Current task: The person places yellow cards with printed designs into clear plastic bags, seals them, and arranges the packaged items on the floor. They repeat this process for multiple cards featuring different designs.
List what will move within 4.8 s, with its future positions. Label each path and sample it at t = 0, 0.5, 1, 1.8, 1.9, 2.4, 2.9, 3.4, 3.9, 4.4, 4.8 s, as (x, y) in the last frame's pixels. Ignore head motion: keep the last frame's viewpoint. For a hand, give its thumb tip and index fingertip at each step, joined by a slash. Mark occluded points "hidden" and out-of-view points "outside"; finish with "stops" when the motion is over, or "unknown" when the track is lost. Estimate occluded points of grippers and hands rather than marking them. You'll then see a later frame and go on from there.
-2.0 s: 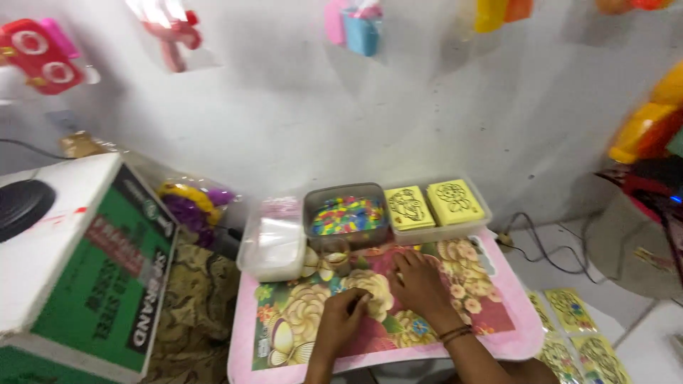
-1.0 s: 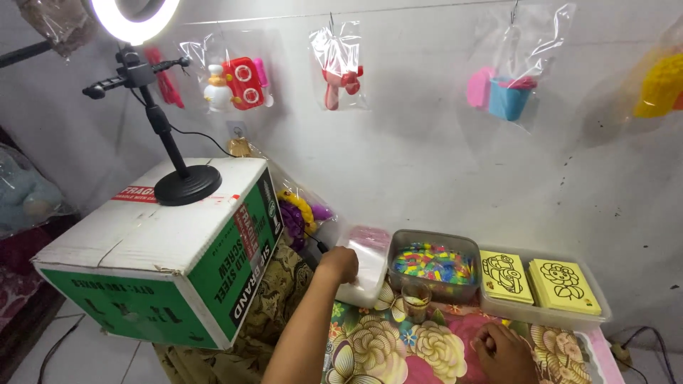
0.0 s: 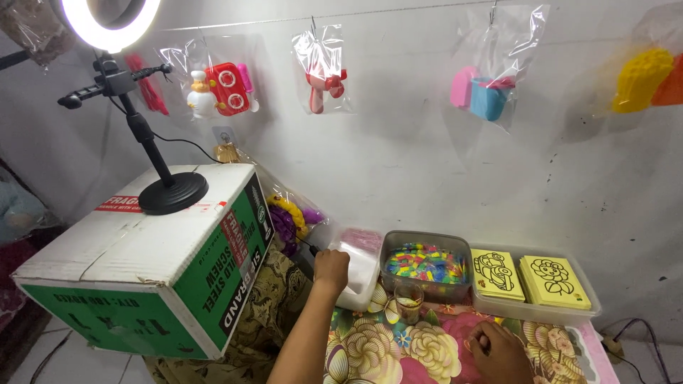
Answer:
clear plastic bag: hidden (392, 235) (469, 334) (451, 348) (451, 348) (450, 341) (453, 343) (450, 347) (450, 349) (457, 343) (452, 345)
left hand: (335, 269)/(342, 270) (369, 250)/(377, 245) (449, 347)/(455, 351) (419, 332)/(426, 323) (418, 333)/(425, 321) (416, 323)/(419, 324) (431, 338)/(427, 351) (427, 335)/(422, 352) (428, 339)/(423, 355) (422, 334)/(409, 351) (417, 332)/(420, 347)
right hand: (473, 341)/(475, 344) (481, 333)/(481, 341) (536, 331)/(488, 331) (477, 339)/(487, 309) (477, 337)/(486, 313) (488, 335)/(497, 312) (481, 335)/(485, 318) (488, 335)/(480, 338) (491, 333)/(469, 336) (517, 323)/(506, 330) (549, 282)/(542, 279)

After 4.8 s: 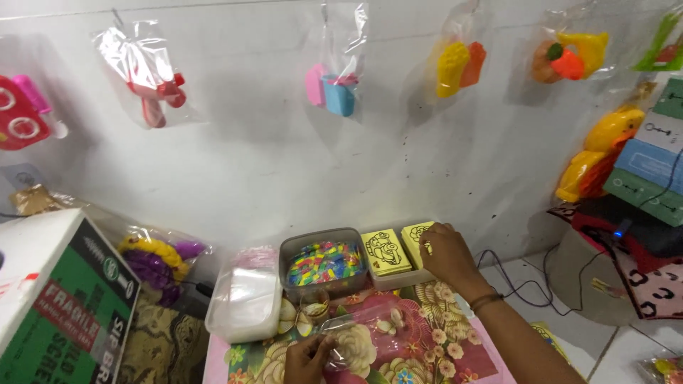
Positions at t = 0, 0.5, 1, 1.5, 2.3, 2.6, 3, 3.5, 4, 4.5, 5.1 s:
clear plastic bag: (365, 334) (367, 325) (366, 325) (366, 328) (362, 330) (362, 329) (362, 330) (365, 333) (375, 344) stops
yellow card with flower design: (420, 239) (422, 232) (423, 233) (425, 242) (419, 302) (422, 308) (419, 317) (418, 325) (411, 336) (399, 339) (373, 342)
left hand: (332, 335)/(338, 349) (334, 331)/(338, 339) (335, 330)/(337, 341) (330, 329)/(335, 345) (331, 335)/(335, 350) (332, 334)/(336, 350) (334, 334)/(335, 352) (338, 337)/(343, 347) (348, 347)/(351, 350) stops
right hand: (425, 247)/(420, 246) (421, 256)/(425, 259) (427, 253)/(422, 258) (435, 239)/(423, 241) (424, 314)/(433, 288) (431, 313)/(440, 283) (427, 317)/(430, 293) (426, 320)/(423, 301) (408, 335)/(410, 304) (409, 333)/(416, 329) (406, 326)/(404, 305)

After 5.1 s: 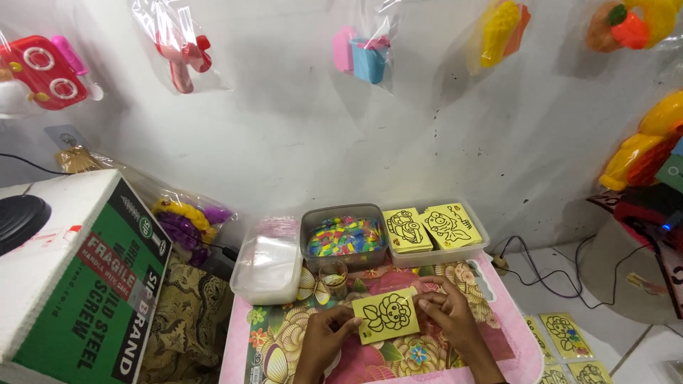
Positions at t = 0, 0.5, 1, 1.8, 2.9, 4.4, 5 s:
clear plastic bag: (388, 315) (385, 309) (385, 310) (378, 322) (373, 319) stops
yellow card with flower design: (385, 316) (378, 310) (378, 311) (366, 324) (361, 321) stops
strip of colored sand packets: hidden hidden hidden hidden hidden (423, 257) (417, 296)
left hand: (362, 318)/(361, 323) (356, 314)/(355, 320) (357, 315)/(354, 321) (359, 320)/(358, 317) (355, 317)/(356, 313) stops
right hand: (420, 304)/(419, 284) (412, 315)/(407, 297) (413, 316)/(406, 296) (407, 321)/(395, 314) (412, 254)/(405, 257) (420, 257)/(421, 250) (419, 300)/(418, 290)

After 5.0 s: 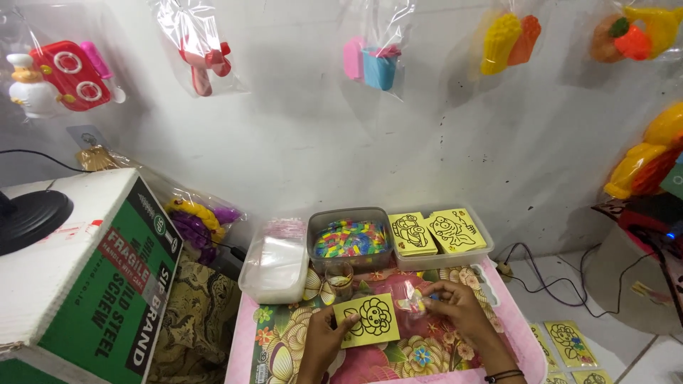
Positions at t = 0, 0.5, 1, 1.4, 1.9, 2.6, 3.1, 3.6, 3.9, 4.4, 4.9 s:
clear plastic bag: (379, 318) (379, 318) (379, 321) (379, 322) (379, 324) (380, 331) (379, 331) (385, 331) stops
yellow card with flower design: (367, 320) (367, 320) (369, 323) (370, 325) (370, 327) (371, 333) (369, 333) (378, 334) stops
strip of colored sand packets: (423, 300) (422, 302) (404, 304) (401, 312) (403, 313) (384, 322) (381, 321) (377, 321) (376, 320) (371, 317) (370, 317)
left hand: (359, 314)/(358, 313) (359, 314)/(359, 311) (361, 319)/(361, 317) (363, 319)/(364, 318) (364, 321)/(364, 320) (368, 327)/(364, 328) (367, 325)/(365, 323) stops
right hand: (424, 304)/(424, 294) (425, 305)/(426, 295) (409, 302)/(411, 291) (398, 310)/(406, 295) (390, 315)/(397, 311) (372, 321)/(396, 318) (381, 319)/(393, 325) (380, 324)/(390, 322) (380, 323)/(386, 320) (380, 320)/(384, 318) (377, 319)/(386, 323)

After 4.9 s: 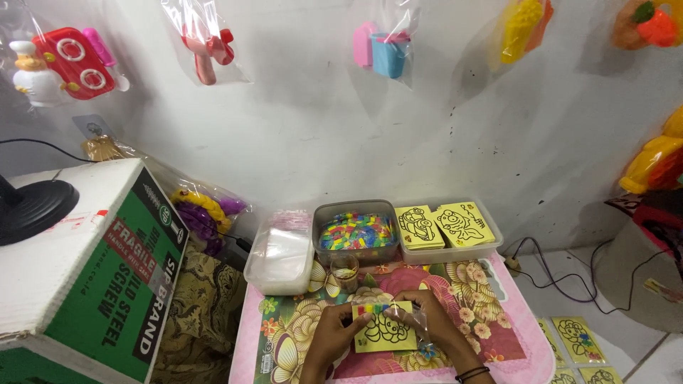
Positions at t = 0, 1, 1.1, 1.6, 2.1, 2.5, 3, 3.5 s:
clear plastic bag: (390, 325) (383, 312) (383, 311) (383, 308) (379, 311) (375, 316) stops
yellow card with flower design: (384, 327) (374, 314) (374, 313) (373, 310) (373, 312) stops
strip of colored sand packets: (375, 309) (359, 299) (358, 297) (359, 295) (361, 296) (359, 297) stops
left hand: (372, 314)/(373, 319) (360, 304)/(360, 307) (359, 303)/(361, 305) (357, 301)/(358, 305) (358, 301)/(361, 301) (358, 299)/(362, 300) (358, 299)/(359, 306) (358, 300)/(359, 307)
right hand: (382, 312)/(391, 316) (416, 289)/(412, 294) (414, 293)/(414, 296) (420, 288)/(414, 287) (451, 271)/(436, 277) (363, 272)/(348, 260) (367, 276)/(366, 281) (351, 280)/(354, 284)

